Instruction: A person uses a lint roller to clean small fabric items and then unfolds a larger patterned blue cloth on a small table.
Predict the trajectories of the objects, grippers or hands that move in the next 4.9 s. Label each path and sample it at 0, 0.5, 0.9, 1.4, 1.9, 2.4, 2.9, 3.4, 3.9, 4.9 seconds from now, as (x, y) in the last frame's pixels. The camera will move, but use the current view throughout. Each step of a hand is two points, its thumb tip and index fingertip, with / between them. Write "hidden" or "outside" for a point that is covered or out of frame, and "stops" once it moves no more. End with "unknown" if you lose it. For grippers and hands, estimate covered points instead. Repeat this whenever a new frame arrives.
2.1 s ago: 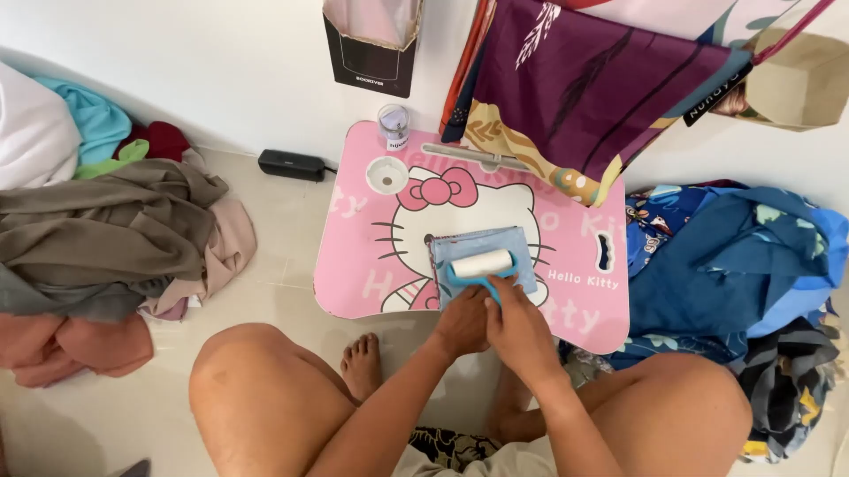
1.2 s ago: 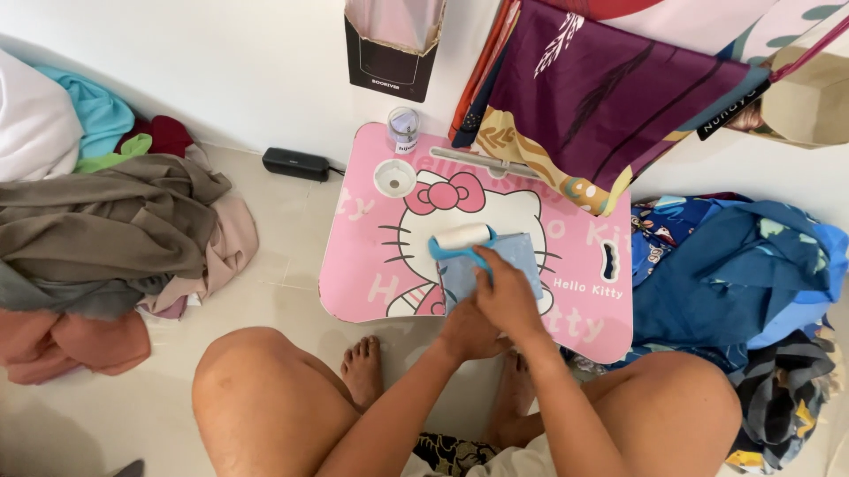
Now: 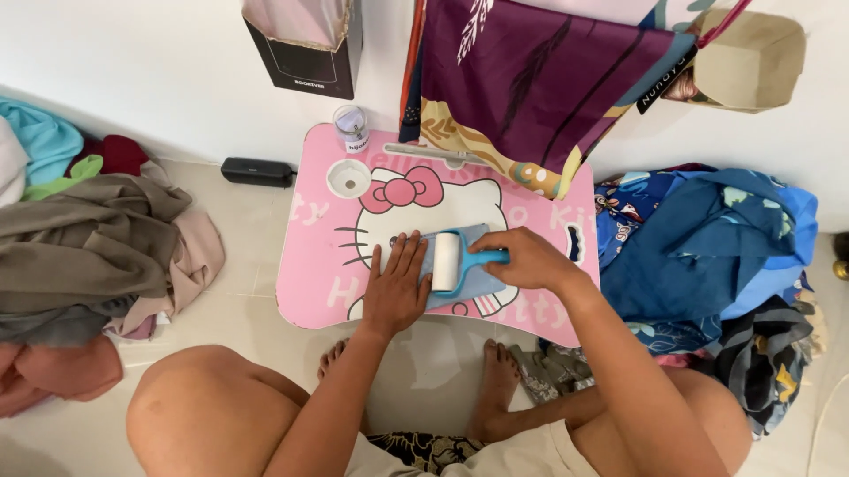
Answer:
blue-handled lint roller: (459, 261) (480, 253) (498, 253) (497, 266) (473, 234) (420, 246) (398, 240) (459, 227) (486, 247) (564, 231)
folded light blue cloth: (458, 266) (455, 265) (451, 264) (446, 266) (437, 261) (427, 265) (422, 268) (441, 260) (440, 260) (449, 268)
left hand: (430, 275)/(425, 240) (431, 276)/(424, 240) (430, 276)/(424, 240) (428, 275)/(422, 238) (513, 306)/(503, 259) (508, 319)/(496, 275) (512, 316)/(482, 307) (410, 266)/(416, 236) (415, 263)/(410, 231) (420, 271)/(412, 238)
right hand: (488, 270)/(474, 256) (513, 265)/(497, 247) (530, 259)/(514, 247) (527, 271)/(511, 257) (516, 251)/(493, 232) (450, 253)/(432, 240) (426, 249)/(411, 234) (485, 233)/(484, 220) (510, 253)/(512, 244) (606, 248)/(603, 233)

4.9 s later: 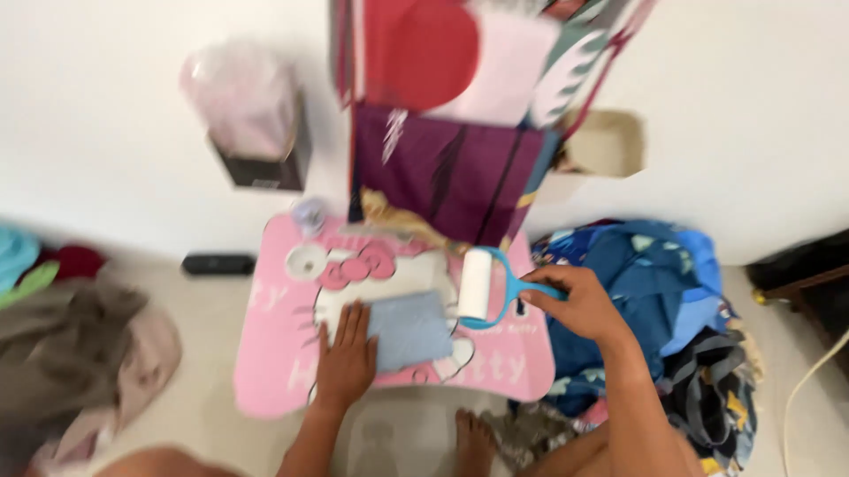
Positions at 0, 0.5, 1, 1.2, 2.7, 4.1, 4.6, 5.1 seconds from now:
blue-handled lint roller: (495, 286) (646, 147) (616, 170) (616, 170) (616, 170) (616, 170) (612, 170) (621, 166)
folded light blue cloth: (403, 331) (401, 323) (408, 319) (407, 321) (415, 330) (408, 316) (384, 323) (379, 320)
left hand: (375, 337)/(366, 307) (408, 345)/(377, 304) (434, 371)/(405, 299) (431, 375)/(404, 300) (382, 328)/(365, 317) (411, 337)/(390, 291) (470, 355)/(440, 311) (464, 353)/(439, 312)
right hand: (530, 297)/(526, 284) (648, 182)/(650, 166) (640, 199)/(678, 174) (627, 215)/(656, 188) (448, 298)/(448, 314) (489, 274)/(489, 255) (591, 208)/(628, 179) (624, 209)/(648, 186)

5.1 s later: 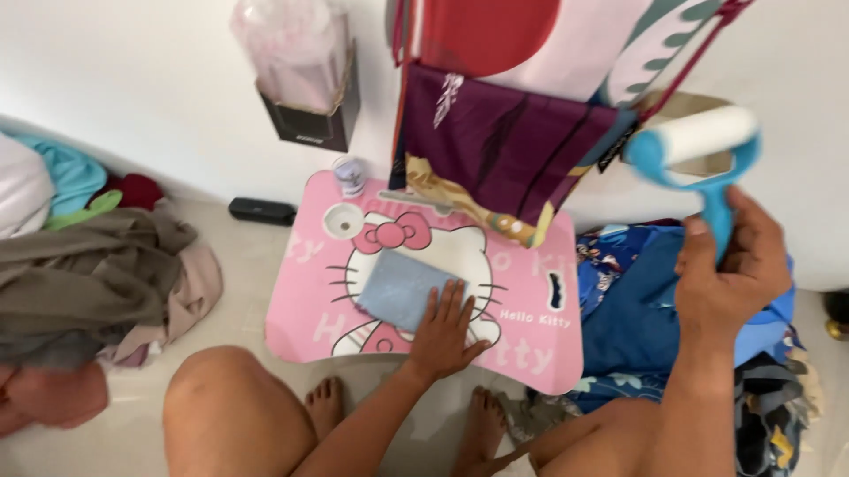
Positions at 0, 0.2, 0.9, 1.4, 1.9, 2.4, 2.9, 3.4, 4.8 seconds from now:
blue-handled lint roller: (706, 166) (456, 262) (370, 284) (379, 266) (395, 266) (398, 289) (378, 282) (363, 285) (413, 309)
left hand: (490, 340)/(470, 295) (487, 350)/(467, 302) (468, 366)/(462, 332) (471, 362)/(466, 313) (466, 363)/(469, 302) (464, 363)/(461, 311) (464, 362)/(461, 324) (480, 364)/(471, 326) (389, 276)/(388, 250)
right hand: (698, 216)/(735, 193) (499, 292)/(480, 267) (400, 299)/(383, 282) (406, 277)/(390, 265) (424, 277)/(407, 266) (427, 298)/(408, 286) (409, 294)/(393, 282) (393, 299)/(374, 284) (443, 321)/(422, 307)

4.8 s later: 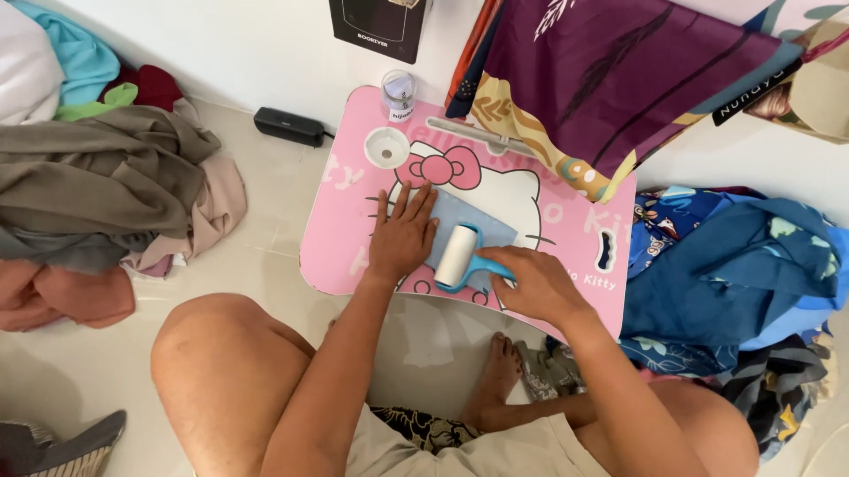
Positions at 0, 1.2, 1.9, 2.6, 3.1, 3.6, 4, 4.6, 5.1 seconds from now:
blue-handled lint roller: (467, 260) (487, 217) (464, 252) (506, 232) (524, 247) (519, 266) (501, 215) (428, 206) (419, 236)
folded light blue cloth: (464, 235) (465, 241) (468, 237) (462, 240) (461, 239) (463, 239) (442, 234) (440, 242) (456, 222)
left hand: (437, 220)/(436, 190) (438, 221)/(436, 189) (438, 221)/(436, 189) (437, 222)/(435, 189) (437, 221)/(435, 189) (436, 219)/(434, 189) (521, 303)/(514, 247) (492, 310)/(504, 268) (514, 312)/(504, 274)
right hand: (499, 277)/(476, 258) (518, 239)/(504, 214) (497, 272)/(478, 246) (539, 252)/(522, 230) (557, 266)/(539, 245) (552, 284)/(532, 266) (530, 242)/(515, 213) (454, 225)/(438, 207) (444, 254)/(427, 239)

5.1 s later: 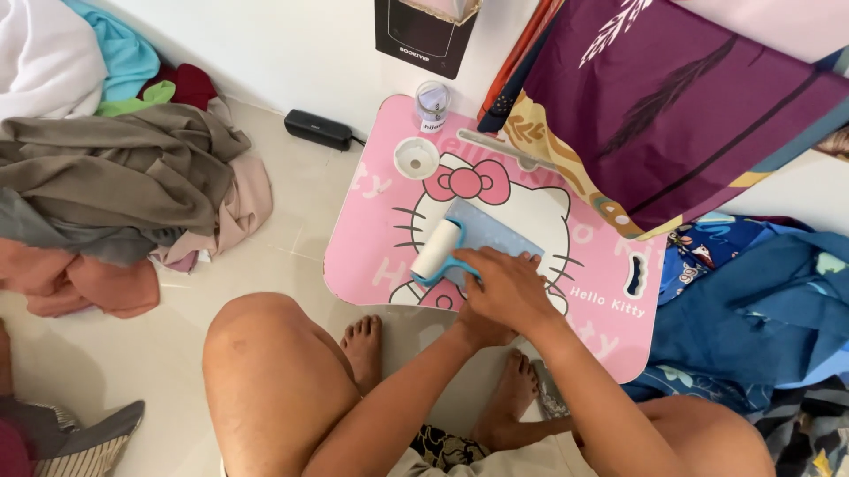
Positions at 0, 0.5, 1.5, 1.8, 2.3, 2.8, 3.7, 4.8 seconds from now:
blue-handled lint roller: (446, 254) (484, 234) (547, 272) (504, 274) (579, 313) outside outside outside
folded light blue cloth: (483, 241) (467, 257) (489, 262) (490, 262) (500, 271) stops
left hand: (539, 338)/(530, 298) (534, 354)/(540, 281) (468, 242)/(464, 211) (465, 241)/(463, 211) (470, 248)/(464, 216) (457, 244)/(452, 209) (456, 210)/(425, 208) (439, 118)/(430, 114)
right hand: (470, 275)/(454, 258) (514, 258)/(495, 237) (577, 295)/(561, 273) (536, 298)/(518, 271) (613, 336)/(589, 314) outside outside (617, 221)/(615, 210)

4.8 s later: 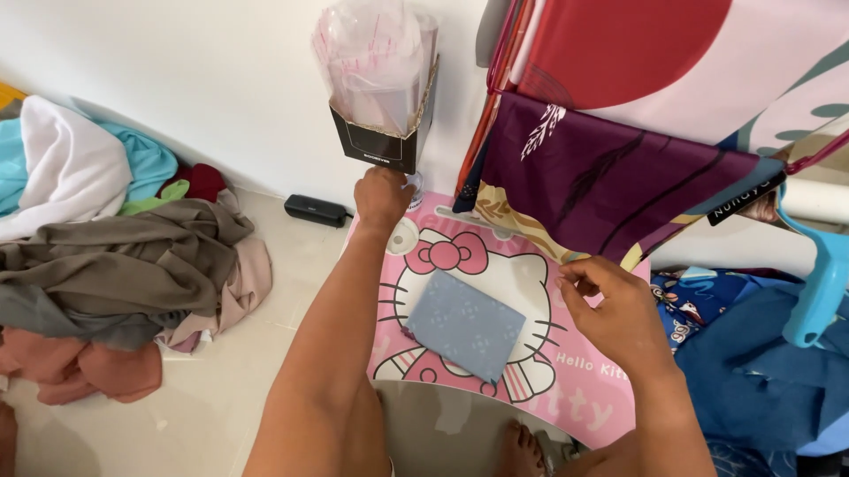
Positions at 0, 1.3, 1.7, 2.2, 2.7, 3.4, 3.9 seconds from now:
white hijabku label sticker: hidden (479, 270) (498, 286) (478, 303) stops
left hand: (410, 190)/(402, 187) (463, 283)/(461, 282) (468, 308)/(455, 284) (430, 327)/(427, 303) (431, 332)/(429, 311) stops
right hand: (564, 285)/(559, 276) (493, 290)/(498, 266) (505, 282)/(500, 276) (485, 302)/(480, 291) (480, 300)/(474, 287) (478, 311)/(469, 285) (481, 316)/(468, 288)

